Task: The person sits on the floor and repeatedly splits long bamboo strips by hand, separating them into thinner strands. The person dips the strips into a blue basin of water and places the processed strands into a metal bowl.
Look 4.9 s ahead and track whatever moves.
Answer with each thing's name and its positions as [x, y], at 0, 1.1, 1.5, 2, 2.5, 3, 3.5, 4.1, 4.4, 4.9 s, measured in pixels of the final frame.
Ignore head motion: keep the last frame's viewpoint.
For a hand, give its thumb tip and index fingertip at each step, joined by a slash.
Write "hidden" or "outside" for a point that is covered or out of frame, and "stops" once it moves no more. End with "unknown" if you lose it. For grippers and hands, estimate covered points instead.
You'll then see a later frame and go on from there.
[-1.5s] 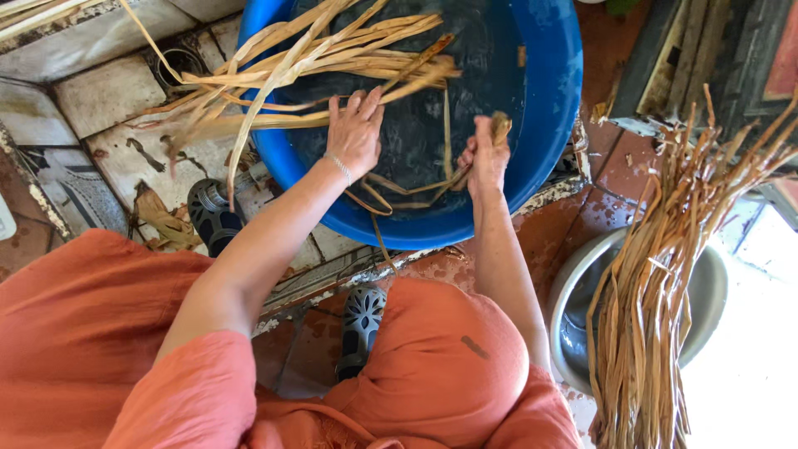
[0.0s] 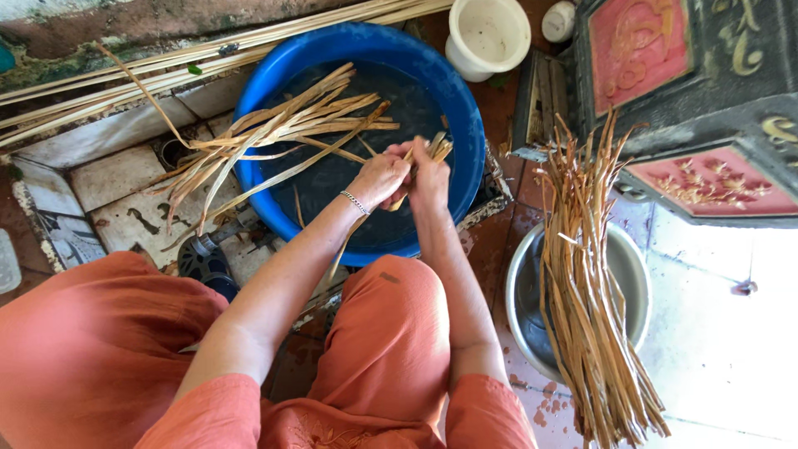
bundle of tan strips: [418, 162] [485, 179] [506, 162] [416, 190] [410, 203] [408, 181] [405, 183] [456, 180] [490, 175] [522, 168]
left hand: [407, 166]/[404, 189] [372, 242]/[367, 262] [345, 228]/[348, 220] [333, 194]/[337, 184] [338, 218]/[353, 198] [388, 179]/[385, 167] [396, 177]/[394, 189] [395, 221]/[392, 240] [378, 235]/[373, 253] [343, 209]/[345, 204]
right hand: [423, 138]/[410, 146] [571, 140]/[566, 138] [627, 124]/[610, 121] [431, 168]/[428, 169] [427, 166]/[421, 168] [408, 161]/[407, 155] [414, 155]/[401, 158] [501, 142]/[486, 141] [561, 137]/[543, 134] [643, 136]/[623, 133]

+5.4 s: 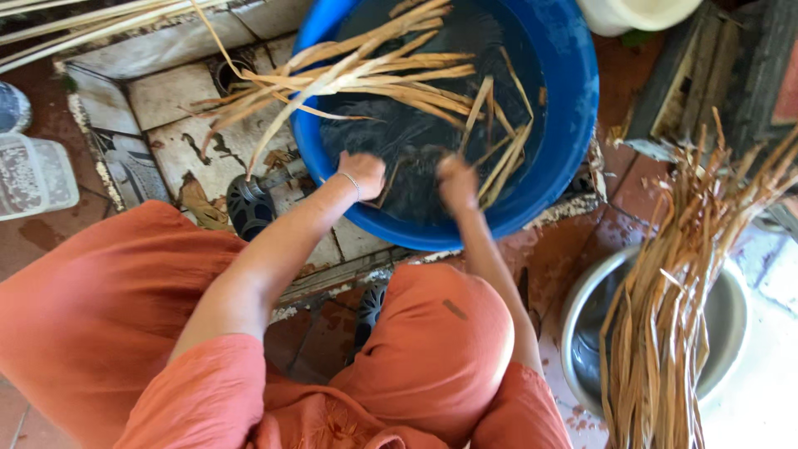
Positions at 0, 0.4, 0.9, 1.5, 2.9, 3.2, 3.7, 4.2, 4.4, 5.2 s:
bundle of tan strips: [499, 162] [502, 165] [493, 158] [472, 174] [539, 157] [577, 172] [566, 155] [477, 159] [457, 144] [446, 150]
left hand: [380, 179]/[373, 175] [353, 107]/[356, 82] [410, 188]/[413, 176] [453, 151]/[451, 147] [418, 203]/[408, 208] [403, 204]/[396, 204] [366, 170]/[365, 161] [382, 96]/[378, 90] [387, 113]/[388, 116] [439, 126]/[438, 126]
right hand: [447, 173]/[443, 170] [448, 156]/[449, 157] [519, 125]/[510, 113] [470, 146]/[458, 132] [627, 125]/[617, 125] [678, 159]/[668, 149] [675, 123]/[667, 116] [420, 142]/[422, 144] [459, 116]/[452, 115] [453, 127]/[448, 123]

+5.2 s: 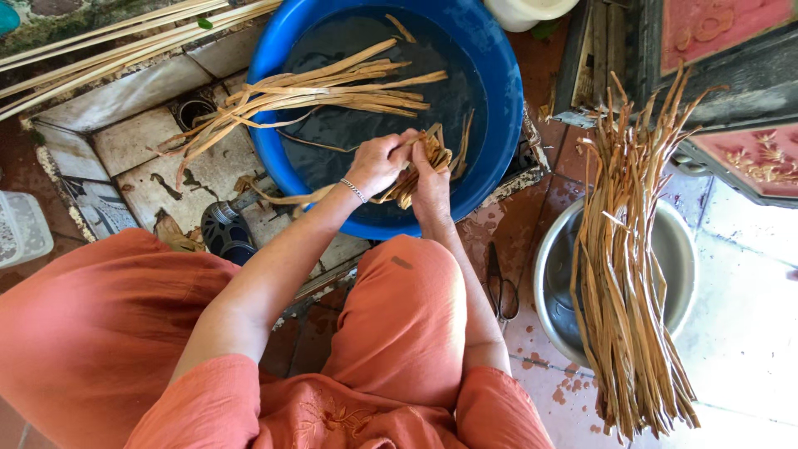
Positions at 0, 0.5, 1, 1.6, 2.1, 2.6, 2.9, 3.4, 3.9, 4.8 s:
bundle of tan strips: [418, 165] [449, 157] [487, 157] [525, 158] [511, 141] [450, 161] [441, 154] [434, 160] [420, 119] [427, 87]
left hand: [409, 145]/[408, 146] [436, 168]/[429, 175] [423, 200]/[415, 204] [378, 213]/[373, 216] [362, 173]/[358, 153] [326, 113]/[329, 99] [332, 112]/[334, 104] [339, 186]/[343, 184] [400, 120]/[398, 102] [417, 75]/[418, 107]
right hand: [420, 144]/[416, 141] [472, 132]/[460, 136] [561, 131]/[550, 124] [611, 135]/[603, 126] [580, 110]/[566, 109] [412, 159]/[414, 163] [418, 146]/[417, 148] [441, 130]/[431, 129] [419, 91]/[422, 82] [466, 10]/[444, 25]

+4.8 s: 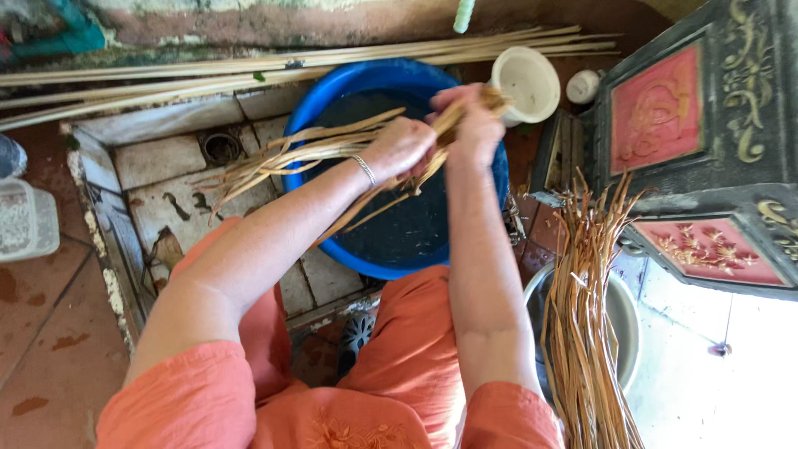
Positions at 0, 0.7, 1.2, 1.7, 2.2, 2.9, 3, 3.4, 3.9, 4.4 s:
bundle of tan strips: [436, 140] [489, 173] [502, 200] [523, 210] [461, 153] [475, 169] [464, 174] [395, 189] [400, 200] [433, 174]
left hand: [431, 129]/[429, 155] [410, 197]/[405, 219] [376, 232]/[368, 251] [343, 232]/[339, 246] [412, 217]/[406, 118] [369, 182]/[357, 176] [364, 177]/[352, 170] [344, 198]/[345, 191] [331, 212]/[333, 205] [413, 208]/[411, 140]
right hand: [472, 87]/[454, 95] [575, 145]/[562, 136] [608, 187]/[598, 179] [638, 203]/[629, 198] [533, 88]/[515, 102] [622, 161]/[603, 155] [590, 170]/[572, 167] [442, 189]/[447, 189] [449, 191]/[451, 194] [481, 149]/[477, 152]

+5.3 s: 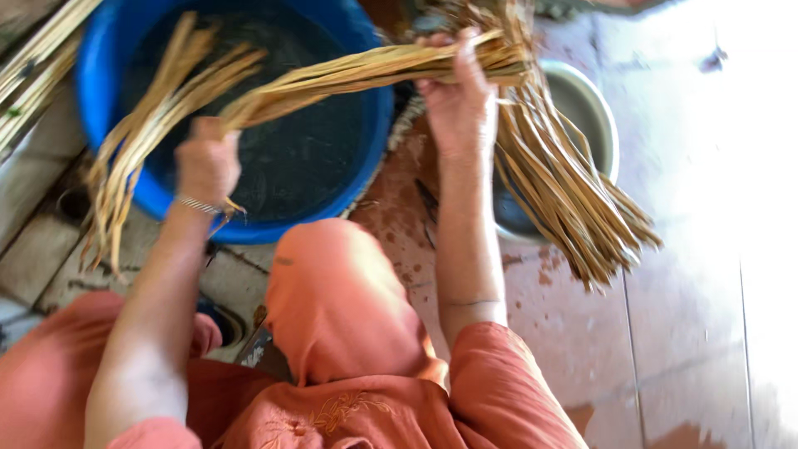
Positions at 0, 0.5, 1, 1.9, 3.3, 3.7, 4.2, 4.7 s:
bundle of tan strips: [355, 72] [401, 144] [542, 145] hidden hidden hidden hidden hidden
small bunch of tan strips: hidden hidden hidden hidden [280, 144] [289, 168] [319, 158] [353, 136]
left hand: [237, 135]/[224, 131] [306, 107]/[308, 105] [399, 116]/[420, 77] [258, 153]/[252, 127] [273, 162]/[271, 166] [312, 154]/[309, 147] [336, 130]/[342, 148] [320, 160]/[319, 171]
right hand: [469, 52]/[451, 47] [515, 184]/[507, 185] [642, 239]/[624, 231] [644, 269]/[641, 265] [327, 141]/[320, 143] [326, 112]/[310, 112] [362, 87]/[344, 98] [445, 34]/[432, 29]

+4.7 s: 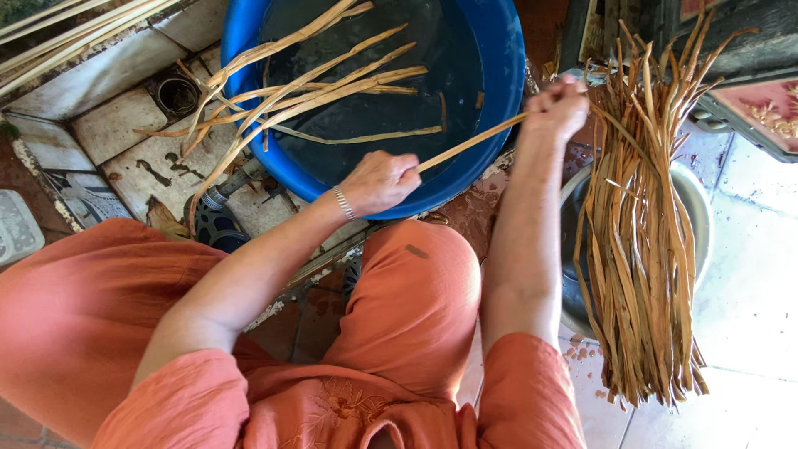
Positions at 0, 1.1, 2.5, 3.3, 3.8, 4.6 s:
small bunch of tan strips: [449, 153] [384, 218] [456, 142] [493, 161] [527, 161] [409, 178]
single tan strip: hidden hidden hidden [321, 111] [320, 110] [345, 131]
left hand: [415, 170]/[408, 178] [298, 158]/[302, 151] [421, 168]/[414, 172] [333, 155]/[335, 132] [319, 113]/[318, 111] [350, 141]/[350, 127]
right hand: [577, 89]/[568, 80] [437, 143]/[432, 146] [574, 88]/[567, 76] [609, 66]/[591, 65] [595, 53]/[602, 53] [457, 108]/[437, 112]

